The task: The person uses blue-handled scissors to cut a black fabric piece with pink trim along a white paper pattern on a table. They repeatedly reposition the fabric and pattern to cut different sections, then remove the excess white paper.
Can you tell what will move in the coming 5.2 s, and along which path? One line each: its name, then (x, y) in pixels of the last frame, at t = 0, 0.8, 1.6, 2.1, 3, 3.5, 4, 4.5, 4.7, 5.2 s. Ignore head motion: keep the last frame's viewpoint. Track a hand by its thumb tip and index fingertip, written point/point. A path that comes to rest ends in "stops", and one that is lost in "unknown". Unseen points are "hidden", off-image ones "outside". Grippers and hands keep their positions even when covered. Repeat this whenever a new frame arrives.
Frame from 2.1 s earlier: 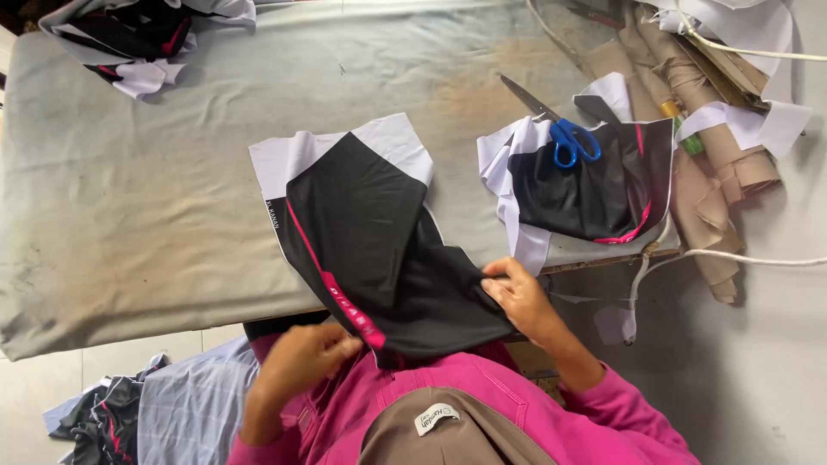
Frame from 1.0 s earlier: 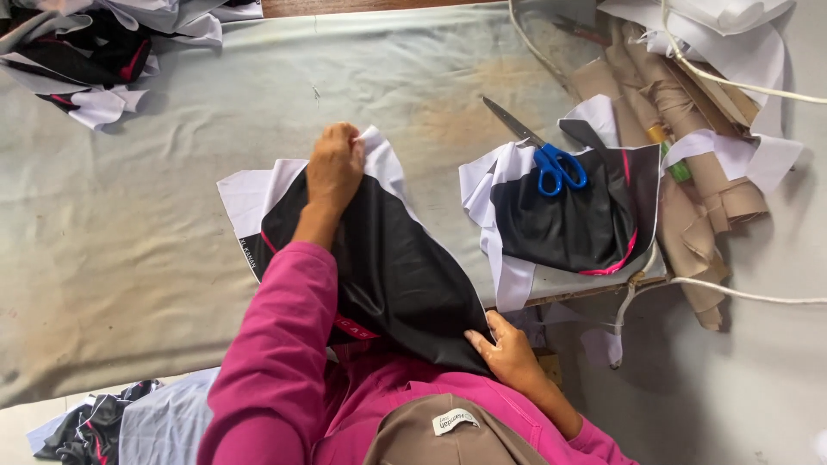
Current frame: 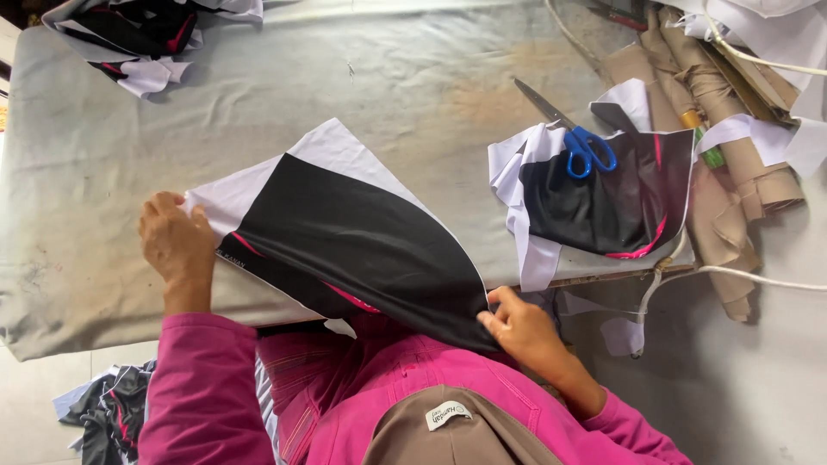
black fabric piece with pink trim: (355, 245) (326, 236) stops
blue-handled scissors: (571, 132) (566, 133) (543, 302) (509, 290) (497, 290) (496, 288) (494, 280) (488, 274) stops
left hand: (195, 210)/(176, 204) (423, 226)/(404, 191) (415, 233)/(386, 203) (414, 232)/(387, 201) unknown
right hand: (484, 317)/(490, 304) (580, 171)/(594, 156) (564, 329)/(569, 337) (516, 315)/(532, 324) (495, 315)/(515, 325) (494, 313)/(515, 322) (495, 309)/(515, 314) (487, 302)/(509, 307) stops

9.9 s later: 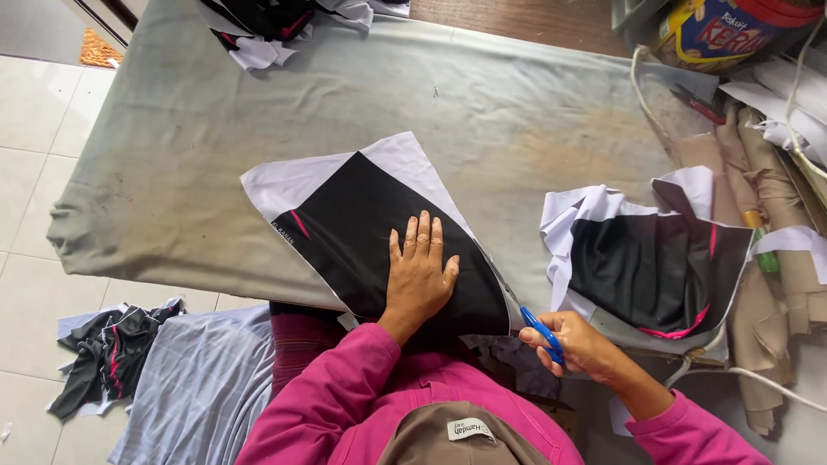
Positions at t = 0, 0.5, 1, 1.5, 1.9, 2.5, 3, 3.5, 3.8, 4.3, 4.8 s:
left hand: (456, 258)/(437, 219) (456, 258)/(436, 219) (455, 257)/(437, 219) (456, 258)/(437, 220) (456, 258)/(437, 220) (456, 258)/(437, 219) (456, 258)/(437, 220) (456, 258)/(437, 219) (457, 258)/(438, 220) (462, 270)/(448, 233) (466, 274)/(448, 234)

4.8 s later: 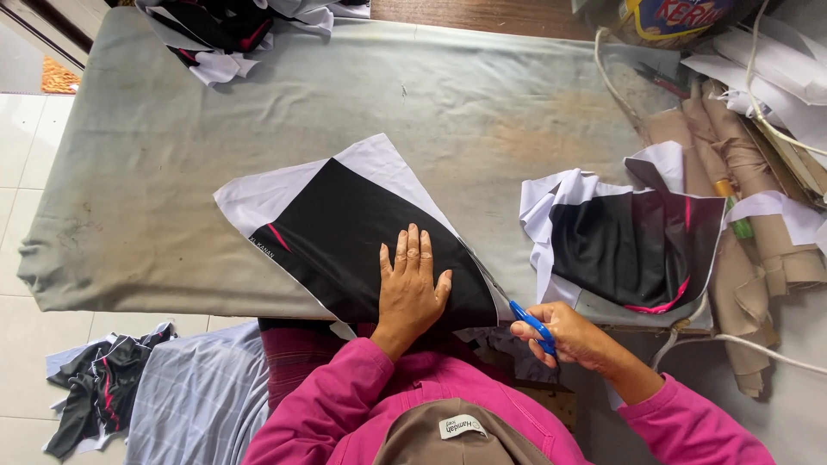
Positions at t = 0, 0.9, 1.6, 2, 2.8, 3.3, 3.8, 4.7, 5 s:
blue-handled scissors: (510, 304) (504, 293) (497, 284) (499, 286) (498, 276) (490, 264) (485, 254) (470, 241) (467, 236)
right hand: (510, 327)/(525, 338) (505, 317)/(518, 328) (496, 308)/(513, 318) (498, 313)/(518, 320) (498, 302)/(516, 307) (491, 292)/(510, 296) (485, 284)/(506, 287) (470, 270)/(493, 269) (466, 264)/(491, 262)

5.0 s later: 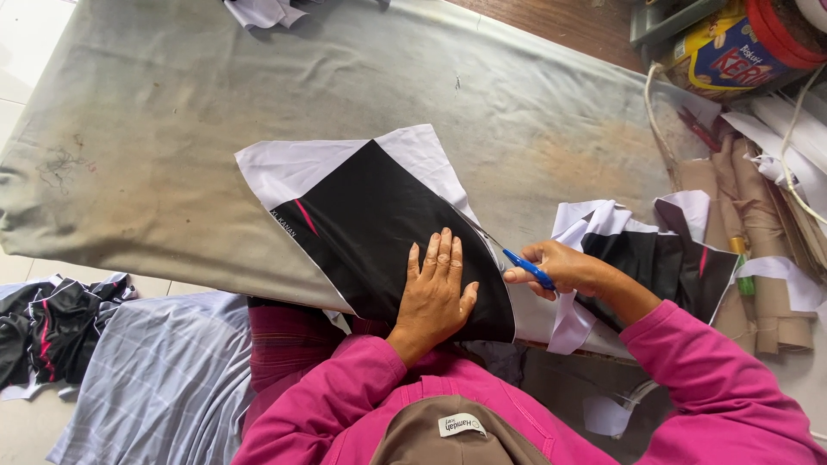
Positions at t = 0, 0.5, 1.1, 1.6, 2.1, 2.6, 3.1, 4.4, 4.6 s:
blue-handled scissors: (505, 251) (492, 241) (485, 232) (478, 225) (467, 218) (459, 214) (445, 206) (422, 194) (419, 190)
right hand: (501, 279)/(524, 280) (489, 269)/(513, 271) (486, 260)/(510, 262) (481, 253)/(505, 254) (469, 245)/(493, 248) (461, 239)/(483, 241) (447, 230)/(471, 233) (421, 214)/(446, 220) (416, 210)/(441, 218)

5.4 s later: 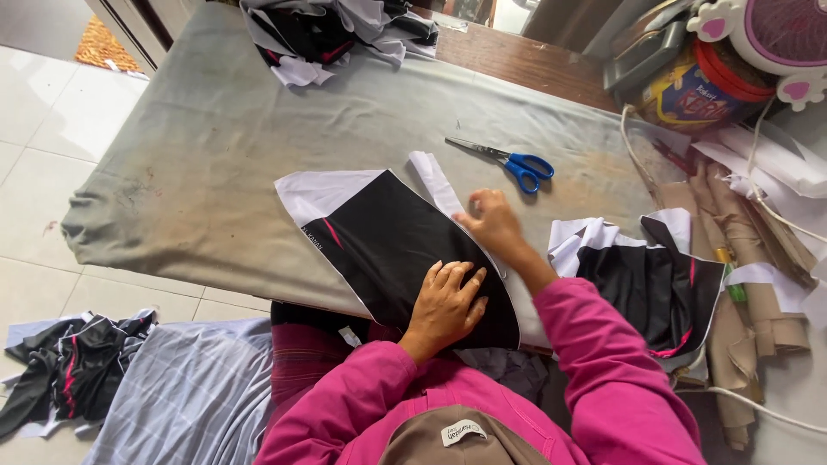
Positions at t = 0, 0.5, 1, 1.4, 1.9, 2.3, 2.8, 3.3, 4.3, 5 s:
black fabric piece with pink trim: (403, 254) (403, 254) (401, 256) (380, 251) (395, 244) (387, 182) (358, 223) (344, 230) stops
blue-handled scissors: (507, 159) (507, 159) (507, 159) (507, 159) (507, 159) (507, 159) (507, 159) (508, 157) (511, 313) (471, 311)
white paper strip: (439, 189) (601, 354) (526, 346) (526, 346) hidden hidden hidden hidden hidden hidden
left hand: (484, 299)/(484, 270) (489, 305)/(486, 275) (488, 323)/(481, 323) (376, 326)/(379, 327) (359, 245)/(354, 216) (337, 237)/(341, 225) (367, 299)/(371, 284) (364, 260)/(359, 259) (412, 235)/(402, 206) (407, 233)/(398, 205)
right hand: (457, 218)/(471, 203) (604, 267)/(586, 290) (418, 196)/(431, 184) (433, 215)/(434, 218) (488, 174)/(482, 159) (489, 211)/(481, 198) (467, 243)/(463, 241) (514, 170)/(518, 156) (522, 333)/(515, 350) (469, 330)/(477, 351)

